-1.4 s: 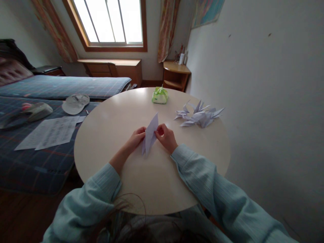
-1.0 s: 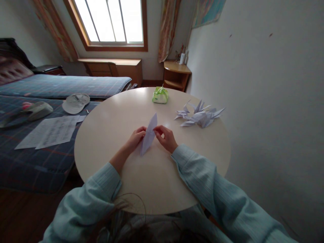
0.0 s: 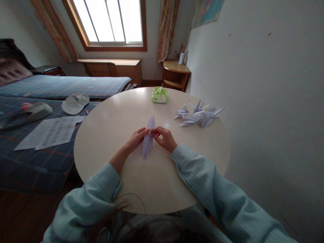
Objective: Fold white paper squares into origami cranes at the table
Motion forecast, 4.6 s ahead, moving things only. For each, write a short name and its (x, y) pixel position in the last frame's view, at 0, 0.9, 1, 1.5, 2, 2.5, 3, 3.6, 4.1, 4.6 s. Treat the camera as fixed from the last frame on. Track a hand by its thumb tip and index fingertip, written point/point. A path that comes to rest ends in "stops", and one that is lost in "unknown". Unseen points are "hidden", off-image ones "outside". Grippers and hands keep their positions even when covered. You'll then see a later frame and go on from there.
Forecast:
white folded paper crane: (149, 137) (149, 137) (149, 137) (149, 136) (149, 134) (148, 134) (148, 135) (147, 133) (150, 129) (151, 129)
left hand: (150, 130)/(149, 134) (150, 134)/(147, 133) (150, 134)/(147, 133) (151, 134)/(148, 133) (151, 133)/(149, 133) (152, 134)/(149, 130) (152, 136)/(150, 129) (150, 135)/(147, 123) (151, 130)/(152, 126) (150, 130)/(147, 123)
right hand: (153, 135)/(150, 135) (154, 134)/(152, 134) (154, 134)/(152, 135) (153, 135)/(150, 137) (153, 135)/(151, 136) (151, 134)/(152, 135) (152, 135)/(154, 128) (150, 134)/(154, 127) (152, 128)/(152, 126) (154, 126)/(156, 124)

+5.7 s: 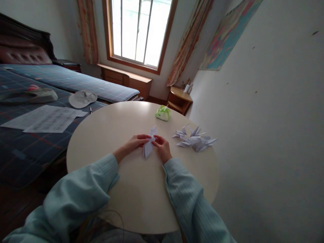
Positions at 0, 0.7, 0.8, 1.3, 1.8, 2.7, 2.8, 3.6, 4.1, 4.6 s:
white folded paper crane: (150, 142) (152, 133) (151, 133) (153, 132) (151, 134) (150, 132) stops
left hand: (149, 141)/(151, 138) (149, 137)/(151, 137) (149, 138)/(151, 138) (152, 142)/(151, 140) (151, 143)/(150, 145) (150, 138)/(148, 141) stops

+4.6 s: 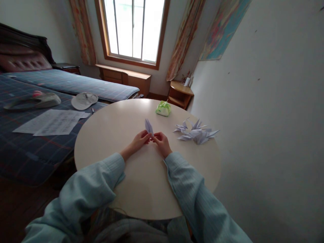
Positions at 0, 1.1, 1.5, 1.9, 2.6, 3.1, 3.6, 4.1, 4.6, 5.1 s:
white folded paper crane: (149, 128) (153, 133) (154, 131) (154, 132) (151, 134) (147, 138) (147, 139) (147, 140) (149, 136) (152, 133)
left hand: (151, 134)/(150, 137) (150, 135)/(152, 136) (152, 137)/(152, 137) (151, 137)/(152, 136) (150, 137)/(150, 132) (151, 136)/(148, 137) (148, 131)/(146, 137) (145, 129)/(146, 135) (150, 133)/(148, 136) (149, 134)/(150, 137)
right hand: (152, 136)/(154, 136) (152, 138)/(154, 138) (153, 137)/(155, 138) (153, 137)/(154, 136) (151, 139)/(152, 138) (147, 142)/(148, 141) (148, 143)/(149, 141) (150, 143)/(150, 143) (149, 141)/(150, 140) (154, 136)/(154, 137)

